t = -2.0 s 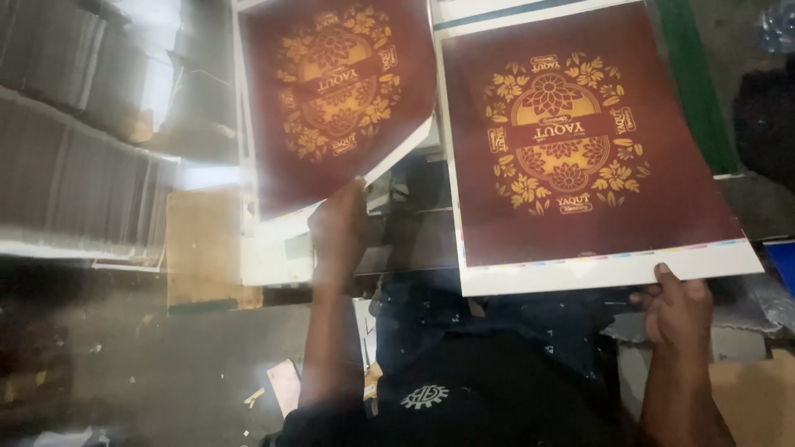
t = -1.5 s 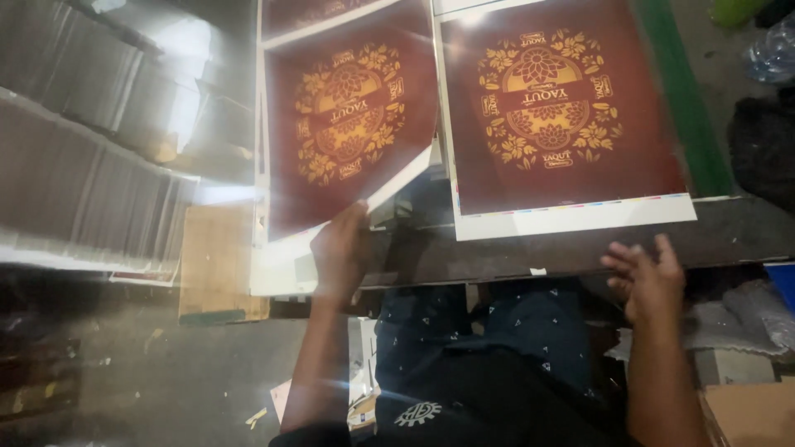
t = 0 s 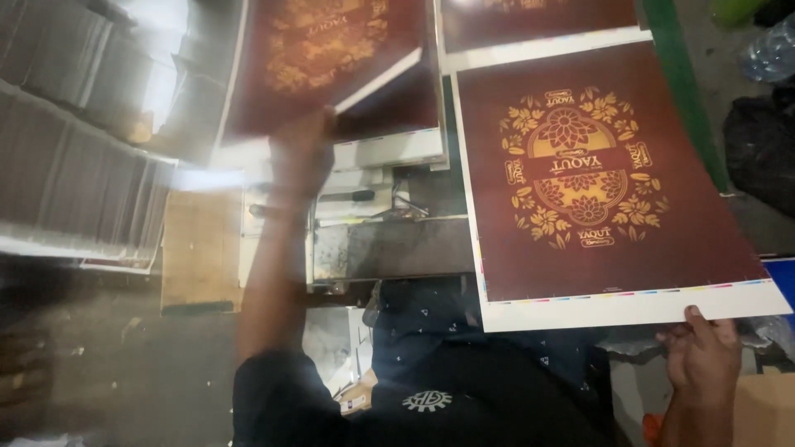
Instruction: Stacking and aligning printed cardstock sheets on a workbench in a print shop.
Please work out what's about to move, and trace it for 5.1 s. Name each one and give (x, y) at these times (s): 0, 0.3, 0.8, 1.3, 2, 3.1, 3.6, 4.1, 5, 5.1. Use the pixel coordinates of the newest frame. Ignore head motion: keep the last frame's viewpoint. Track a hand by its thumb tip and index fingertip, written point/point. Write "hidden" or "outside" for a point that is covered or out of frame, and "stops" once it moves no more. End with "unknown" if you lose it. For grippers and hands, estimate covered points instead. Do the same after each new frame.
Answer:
maroon and gold printed sheet: (586, 176) (572, 168) (555, 104) (553, 65) (553, 65) hidden hidden hidden hidden hidden
maroon and gold printed sheet: (325, 52) (342, 93) (340, 107) (422, 166) (569, 186) (564, 127) (650, 72) stops
maroon and gold printed sheet: hidden hidden (284, 23) (284, 23) (284, 23) (351, 127) (497, 204) (553, 180) (583, 174) (579, 170)
maroon and gold printed sheet: hidden hidden hidden hidden hidden (331, 38) (331, 38) (331, 38) (339, 95) (338, 108)
left hand: (327, 120)/(329, 126) (357, 196)/(359, 184) (358, 202)/(360, 191) (497, 280)/(490, 275) (376, 174)/(359, 138) (368, 217)/(371, 203) (474, 265)/(471, 257) (393, 166)/(383, 154) (360, 188)/(361, 177) (362, 198)/(364, 188)
right hand: (689, 307)/(693, 298) (669, 296)/(674, 282) (638, 220)/(638, 210) (522, 255)/(514, 241) (677, 303)/(685, 284) (636, 227)/(644, 215) (521, 268)/(516, 247) (605, 264)/(606, 245) (672, 300)/(676, 290) (658, 293)/(663, 281)

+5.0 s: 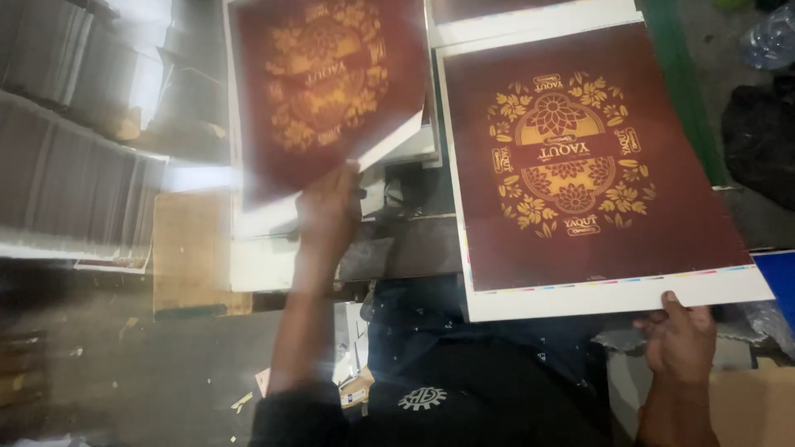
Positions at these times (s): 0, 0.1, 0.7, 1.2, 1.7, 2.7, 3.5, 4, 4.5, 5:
maroon and gold printed sheet: (574, 161) (568, 157) (601, 80) (601, 80) (601, 80) hidden hidden hidden hidden hidden
maroon and gold printed sheet: (325, 81) (325, 94) (353, 128) (441, 155) (580, 178) (563, 136) outside stops
maroon and gold printed sheet: hidden hidden (307, 8) (307, 8) (307, 8) (340, 108) (431, 161) (557, 173) (592, 189) (564, 161)
maroon and gold printed sheet: hidden hidden hidden hidden hidden hidden (328, 44) (328, 44) (325, 51) (337, 112)
left hand: (355, 180)/(356, 169) (358, 190)/(359, 180) (401, 213)/(400, 201) (465, 234)/(466, 226) (382, 172)/(366, 133) (380, 200)/(380, 187) (511, 276)/(507, 261) (385, 166)/(359, 124) (343, 126)/(345, 128) (376, 201)/(376, 190)
right hand: (668, 292)/(672, 282) (655, 285)/(659, 274) (612, 252)/(620, 239) (556, 256)/(549, 241) (698, 313)/(696, 305) (648, 262)/(656, 243) (526, 245)/(522, 229) (669, 294)/(677, 278) (703, 320)/(709, 310) (667, 289)/(674, 276)

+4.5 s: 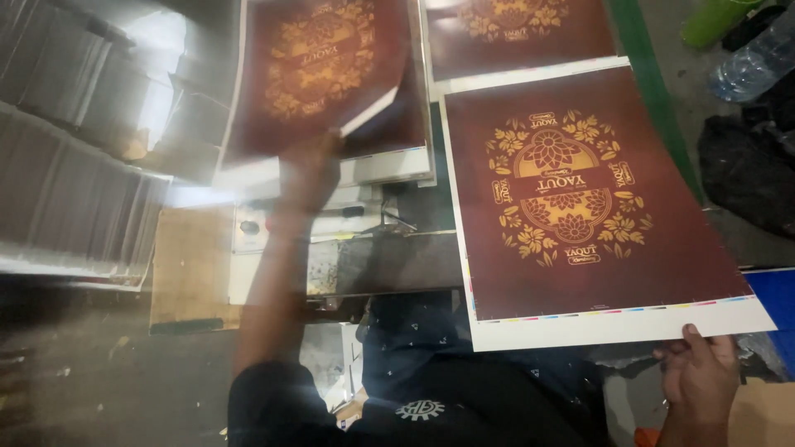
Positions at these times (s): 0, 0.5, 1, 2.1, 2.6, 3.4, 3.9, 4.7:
maroon and gold printed sheet: (571, 196) (543, 169) (475, 21) (475, 21) (475, 21) hidden hidden hidden
maroon and gold printed sheet: (320, 68) (331, 120) (308, 132) (507, 177) (534, 182) (553, 93) stops
maroon and gold printed sheet: hidden hidden (233, 56) (233, 56) (288, 75) (333, 122) (429, 159) (569, 192)
maroon and gold printed sheet: hidden hidden hidden hidden hidden (267, 9) (267, 9) (330, 75)
left hand: (337, 141)/(339, 144) (369, 213)/(369, 202) (368, 219)/(365, 204) (369, 188)/(345, 154) (323, 140)/(320, 147) (366, 228)/(365, 205) (491, 279)/(484, 268) (352, 172)/(344, 173)
right hand: (688, 327)/(694, 317) (652, 297)/(659, 284) (624, 233)/(634, 219) (657, 298)/(659, 280) (664, 318)/(669, 303) (622, 240)/(636, 228) (519, 255)/(513, 245) (668, 311)/(675, 295)

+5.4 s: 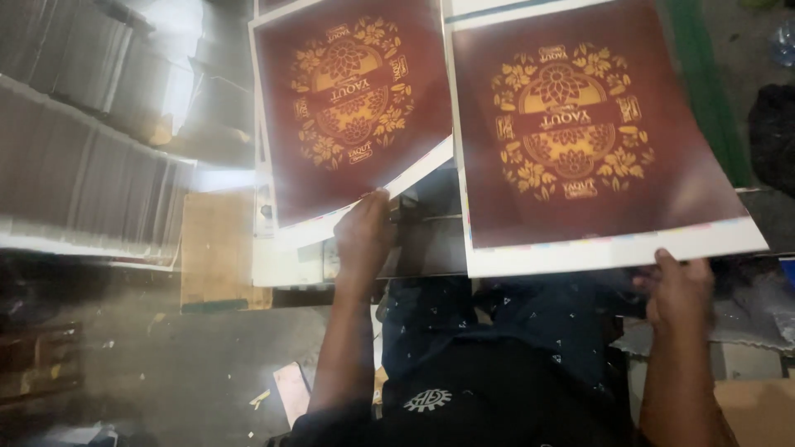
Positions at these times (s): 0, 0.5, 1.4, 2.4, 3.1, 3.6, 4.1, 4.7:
maroon and gold printed sheet: (575, 127) (554, 76) (554, 76) hidden hidden hidden hidden hidden
maroon and gold printed sheet: (353, 102) (373, 118) (569, 162) (567, 124) (543, 7) (543, 7) (543, 7) hidden
maroon and gold printed sheet: hidden (300, 5) (300, 5) (354, 106) (436, 145) (557, 161) (592, 174) (567, 139)
maroon and gold printed sheet: hidden hidden hidden (362, 39) (362, 39) (362, 39) (344, 47) (359, 94)
left hand: (381, 204)/(386, 194) (433, 227)/(431, 220) (379, 171)/(369, 137) (389, 202)/(389, 193) (508, 271)/(506, 257) (391, 176)/(377, 137) (345, 125)/(346, 132) (377, 198)/(380, 187)
right hand: (659, 252)/(668, 239) (600, 253)/(605, 234) (678, 288)/(685, 269) (643, 244)/(649, 230) (528, 252)/(523, 239) (673, 287)/(678, 273) (697, 308)/(702, 296) (655, 263)/(664, 247)

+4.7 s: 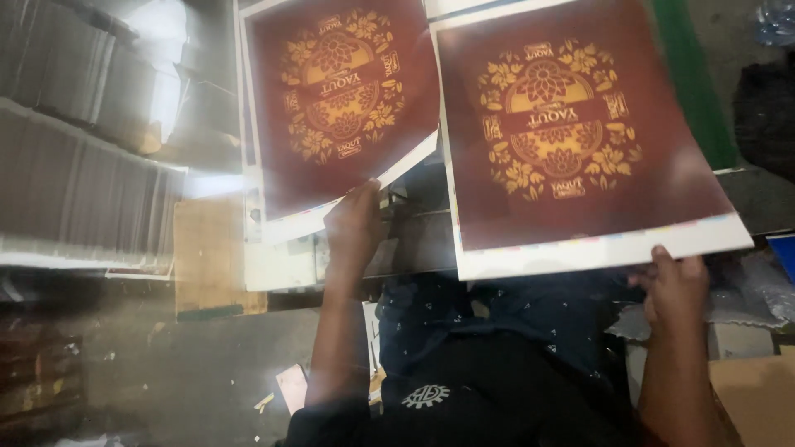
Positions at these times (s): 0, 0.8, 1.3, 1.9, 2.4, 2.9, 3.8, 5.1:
maroon and gold printed sheet: (562, 127) outside outside outside hidden hidden hidden hidden
maroon and gold printed sheet: (343, 92) (434, 141) (550, 150) (588, 162) (564, 128) (553, 68) (553, 68) hidden
maroon and gold printed sheet: hidden (336, 39) (336, 39) (333, 60) (346, 97) (388, 117) (580, 164) (522, 1)
maroon and gold printed sheet: hidden hidden hidden hidden hidden outside outside (361, 102)
left hand: (372, 195)/(375, 184) (510, 267)/(509, 254) (380, 173)/(366, 136) (346, 144)/(350, 140) (376, 195)/(377, 184) (439, 223)/(436, 211) (380, 172)/(367, 139) (401, 209)/(398, 190)
right hand: (657, 248)/(665, 231) (518, 250)/(510, 243) (669, 268)/(672, 250) (700, 295)/(709, 279) (656, 252)/(664, 238) (583, 248)/(583, 230) (693, 287)/(698, 270) (653, 218)/(663, 203)

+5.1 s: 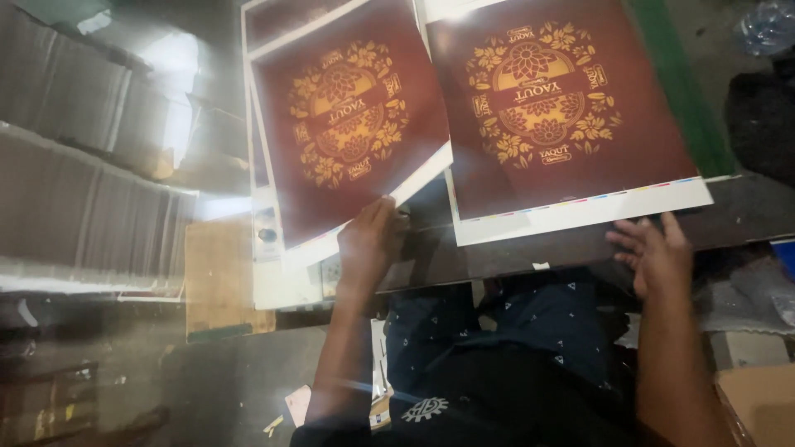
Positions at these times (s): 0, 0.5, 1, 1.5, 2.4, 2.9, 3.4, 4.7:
maroon and gold printed sheet: (350, 118) (419, 148) (532, 158) (564, 172) (533, 83) (533, 83) (533, 83) hidden
maroon and gold printed sheet: (280, 17) (280, 17) (280, 17) (317, 69) (339, 121) (433, 155) (563, 174) (540, 110)
maroon and gold printed sheet: hidden hidden hidden hidden (283, 43) (283, 43) (283, 43) (313, 133)
left hand: (395, 219)/(391, 200) (506, 267)/(499, 262) (378, 185)/(364, 148) (339, 139)/(342, 138) (399, 220)/(393, 203) (484, 239)/(482, 230) (384, 187)/(367, 155) (381, 217)/(382, 204)
right hand: (642, 220)/(652, 205) (521, 250)/(511, 243) (667, 272)/(672, 250) (698, 300)/(703, 289) (646, 244)/(657, 232) (566, 248)/(560, 240) (693, 293)/(701, 275) (657, 241)/(672, 228)

